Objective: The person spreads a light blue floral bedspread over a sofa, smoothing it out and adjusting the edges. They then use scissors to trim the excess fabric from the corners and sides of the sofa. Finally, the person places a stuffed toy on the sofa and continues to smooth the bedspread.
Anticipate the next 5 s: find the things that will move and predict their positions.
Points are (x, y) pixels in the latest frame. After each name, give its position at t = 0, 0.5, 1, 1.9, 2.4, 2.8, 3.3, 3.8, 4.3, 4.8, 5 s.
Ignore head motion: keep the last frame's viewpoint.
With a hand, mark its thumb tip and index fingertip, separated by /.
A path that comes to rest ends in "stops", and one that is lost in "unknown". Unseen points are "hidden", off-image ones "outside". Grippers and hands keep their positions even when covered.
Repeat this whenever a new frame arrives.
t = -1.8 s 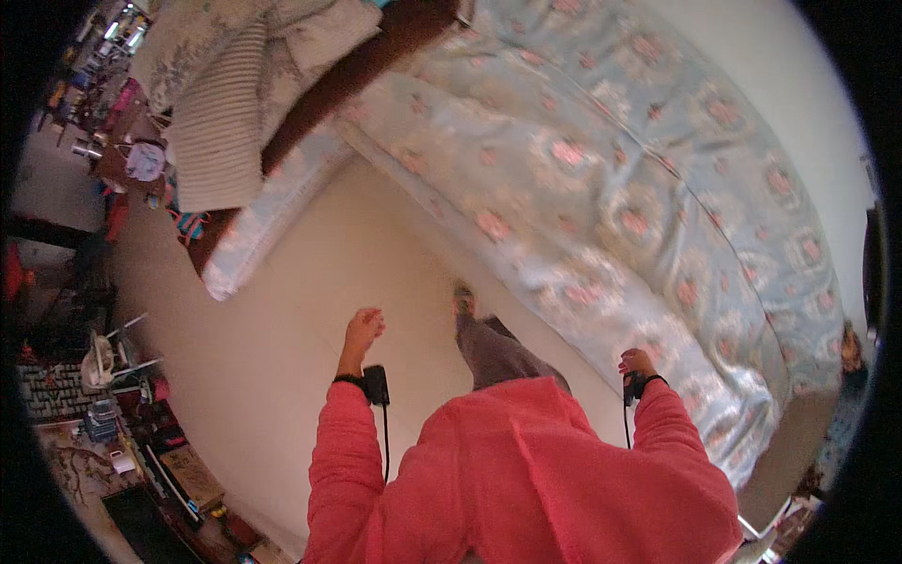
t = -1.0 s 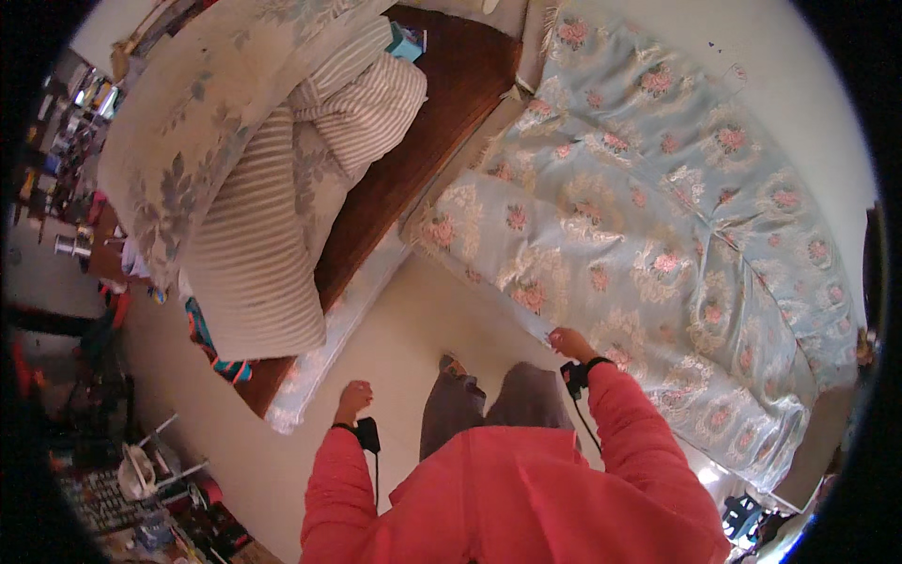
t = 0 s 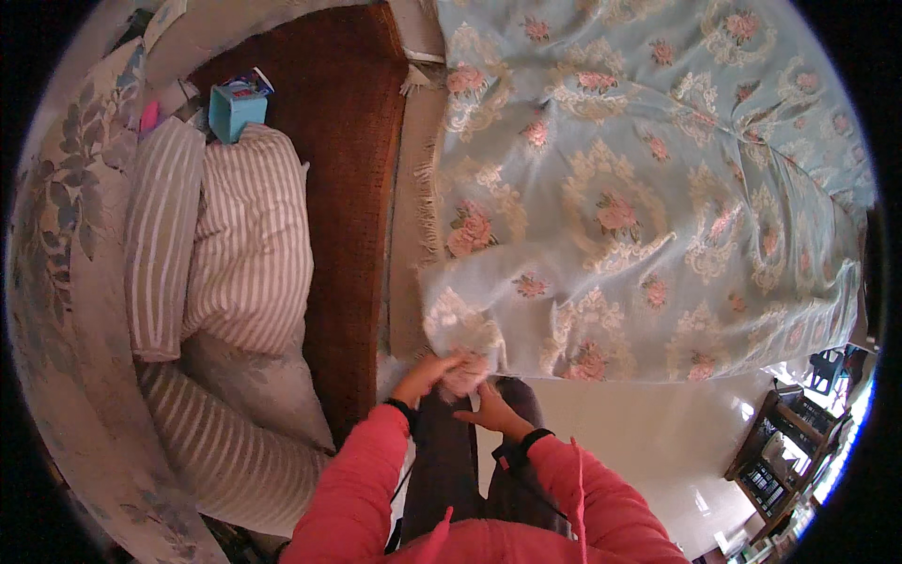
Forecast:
light blue floral bedspread: (648, 190) (651, 182) (647, 206) (665, 185) (636, 194) (590, 235) (593, 245) (604, 248) (673, 208) stops
left hand: (458, 356)/(462, 357) (462, 327)/(464, 327) (470, 336)/(482, 331) (414, 84)/(405, 94) (343, 78)/(329, 86) (382, 107)/(372, 100) (430, 345)/(419, 336) (427, 361)/(425, 348) (461, 343)/(452, 331) (567, 334)/(562, 320) (597, 321)/(592, 301)
right hand: (459, 410)/(463, 383) (450, 408)/(450, 404) (451, 372)/(470, 350) (441, 375)/(446, 365) (431, 365)/(433, 336) (415, 377)/(421, 347) (545, 378)/(540, 383) (573, 388)/(570, 388) (630, 433)/(625, 435) (712, 386)/(708, 386) (738, 340)/(737, 337)

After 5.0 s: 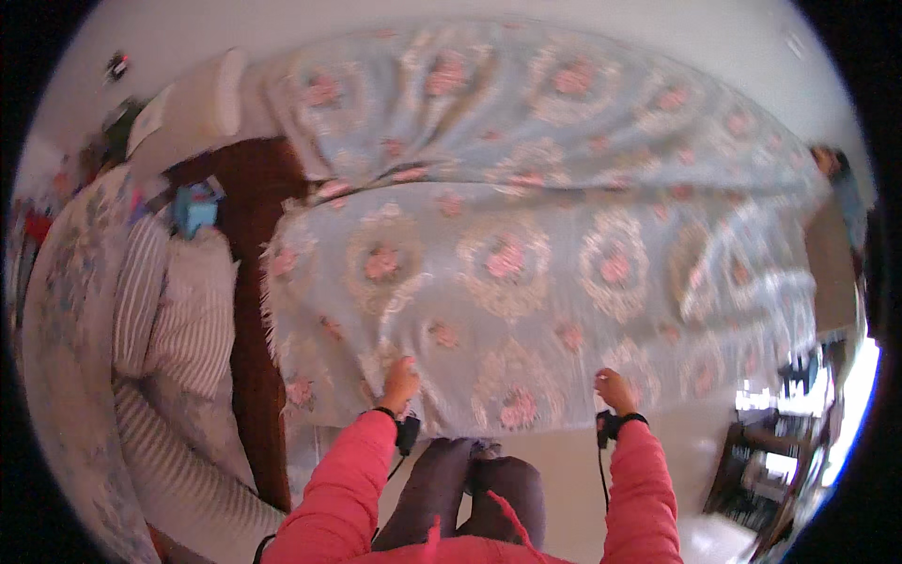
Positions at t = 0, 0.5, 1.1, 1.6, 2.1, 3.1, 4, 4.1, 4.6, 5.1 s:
light blue floral bedspread: (536, 226) (524, 235) (520, 238) (492, 235) (467, 252) (447, 265) (514, 296) (515, 298) (507, 305) (520, 309)
left hand: (417, 375)/(412, 359) (478, 352)/(468, 338) (497, 344)/(495, 340) (365, 418)/(359, 418) (413, 434)/(416, 438) (319, 428)/(315, 428) (317, 393)/(305, 374) stops
right hand: (597, 380)/(598, 377) (602, 229)/(597, 209) (645, 238)/(640, 230) (553, 244)/(545, 235) (378, 298)/(372, 281) (435, 323)/(425, 310) (566, 362)/(573, 358) (580, 353)/(585, 348) (585, 337)/(587, 333) (589, 423)/(607, 417)

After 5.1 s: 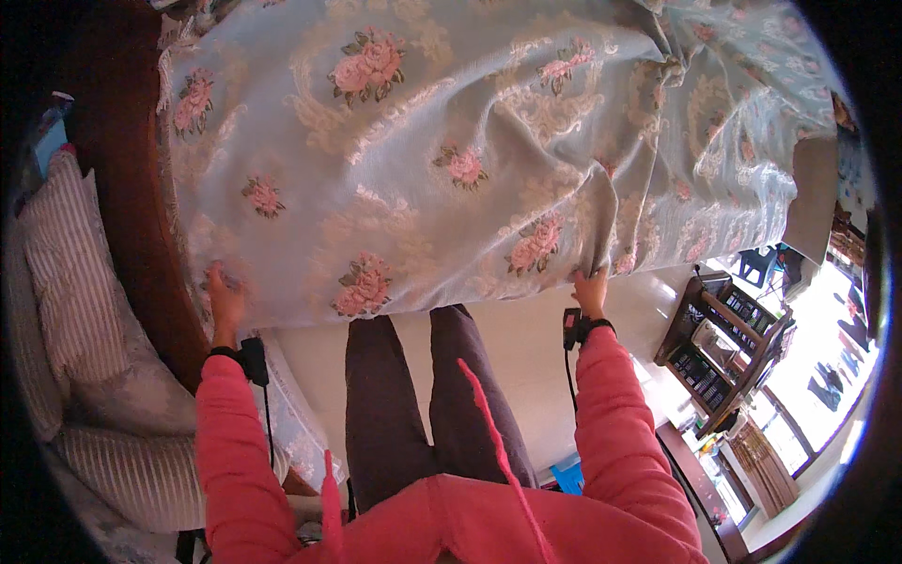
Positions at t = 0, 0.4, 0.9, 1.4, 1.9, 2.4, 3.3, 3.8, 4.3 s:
light blue floral bedspread: (521, 127) (515, 144) (494, 144) (434, 174) (434, 174) (434, 174) (437, 67) (413, 17) outside
left hand: (239, 281)/(220, 262) (236, 281)/(215, 260) (232, 296)/(218, 285) (230, 302)/(223, 290) (250, 336)/(238, 317) (232, 307)/(221, 291) (199, 134)/(184, 128) (194, 123)/(196, 118) (73, 109)/(76, 102)
right hand: (581, 271)/(599, 264) (613, 251)/(618, 241) (589, 266)/(593, 254) (490, 395)/(490, 386) (461, 428)/(459, 422) (463, 415)/(462, 411) (399, 301)/(407, 258) (406, 301)/(415, 258) (420, 290)/(416, 263)

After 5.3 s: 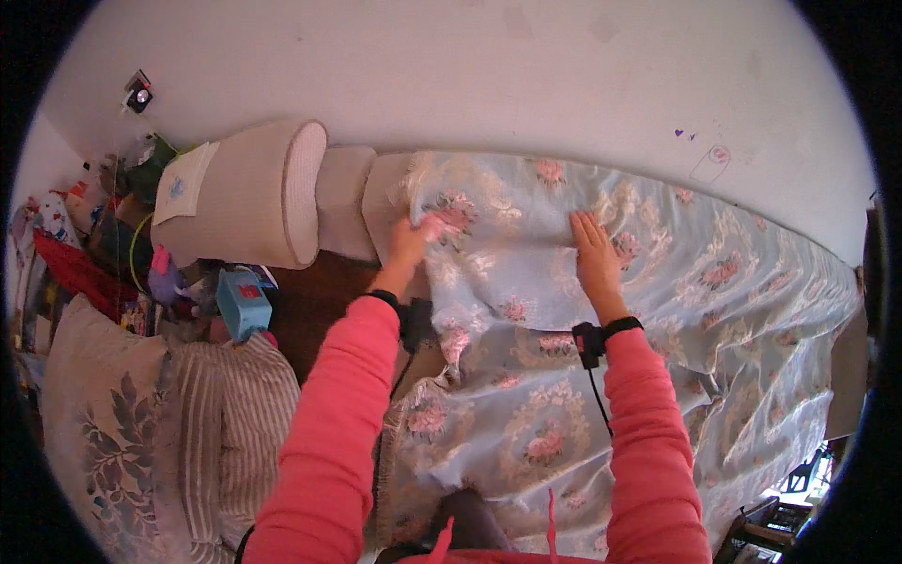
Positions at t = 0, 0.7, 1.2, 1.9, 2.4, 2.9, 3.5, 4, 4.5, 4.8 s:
light blue floral bedspread: (620, 338) (578, 287) (557, 311) (671, 291) (657, 315) (628, 297) (628, 292) (600, 314) (577, 318) (578, 310)
left hand: (429, 217)/(423, 221) (394, 151)/(380, 144) (378, 176)/(366, 161) (435, 171)/(439, 151) (430, 172)/(433, 151) (435, 172)/(430, 152) (434, 174)/(430, 153) (436, 172)/(431, 153) (376, 189)/(358, 187) (384, 161)/(368, 159)
right hand: (581, 248)/(577, 218) (557, 184)/(561, 163) (562, 185)/(561, 169) (572, 186)/(577, 171) (688, 210)/(692, 217) (664, 176)/(668, 175) (652, 186)/(650, 182) (604, 194)/(603, 179) (597, 197)/(596, 175) (600, 200)/(598, 178)

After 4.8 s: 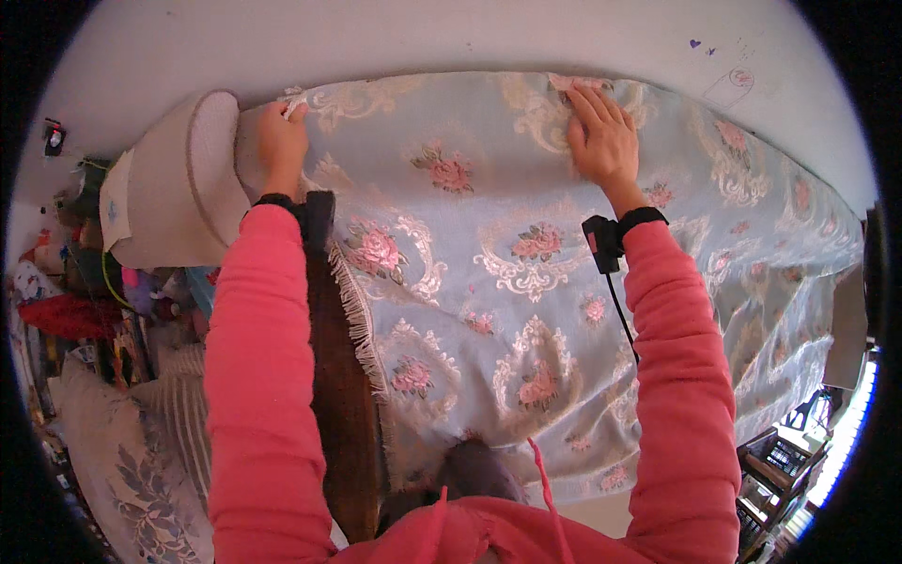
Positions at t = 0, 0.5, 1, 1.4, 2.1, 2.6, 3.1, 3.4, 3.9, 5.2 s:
light blue floral bedspread: (557, 268) (558, 259) (542, 266) (544, 270) (632, 217) stops
left hand: (303, 110)/(286, 112) (435, 284)/(440, 271) (440, 281)/(443, 275) (476, 288)/(474, 280) (431, 366)/(427, 366) (378, 504)/(370, 500) outside outside outside (773, 505)/(773, 503)
right hand: (580, 119)/(575, 90) (585, 118)/(579, 90) (592, 117)/(586, 93) (592, 117)/(588, 91) (591, 117)/(593, 97) (559, 493)/(562, 489) (573, 562)/(570, 552) outside outside unknown

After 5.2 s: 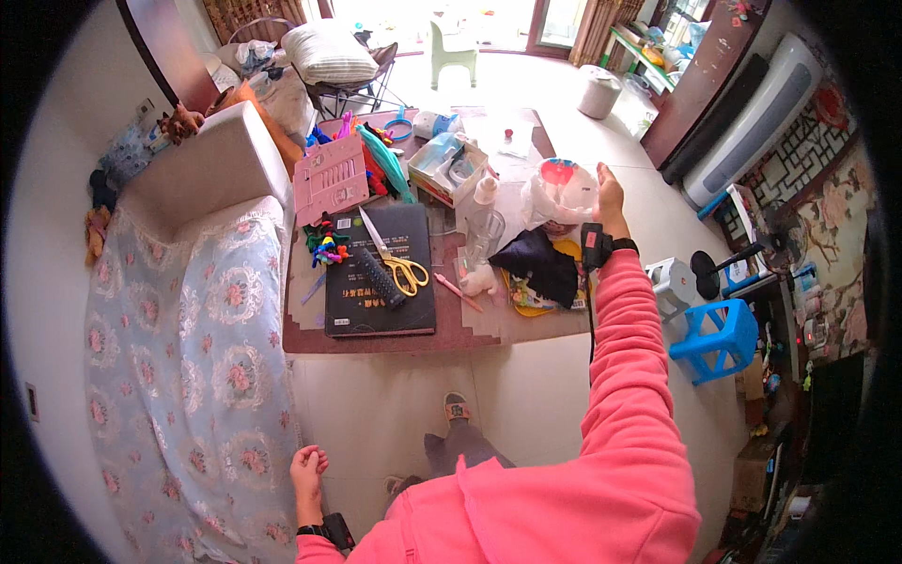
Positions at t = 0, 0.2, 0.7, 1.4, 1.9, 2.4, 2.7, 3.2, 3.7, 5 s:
light blue floral bedspread: (190, 395) (190, 395) (190, 395) (190, 395) (190, 395) (190, 395) (190, 395) (190, 395) (190, 395) (138, 280)
left hand: (314, 453)/(315, 449) (314, 453)/(315, 449) (317, 496)/(317, 492) (281, 500)/(282, 496) (254, 481)/(256, 478) (228, 457)/(230, 456) (205, 402)/(207, 401) (200, 314)/(202, 315) (234, 289)/(238, 292) (242, 205)/(240, 207)
right hand: (605, 167)/(599, 163) (603, 162)/(596, 157) (403, 163)/(398, 165) (238, 266)/(240, 269) (231, 249)/(236, 253) (259, 233)/(263, 237) (282, 209)/(287, 210) (246, 186)/(250, 188) (210, 197)/(215, 196) (162, 212)/(162, 210)

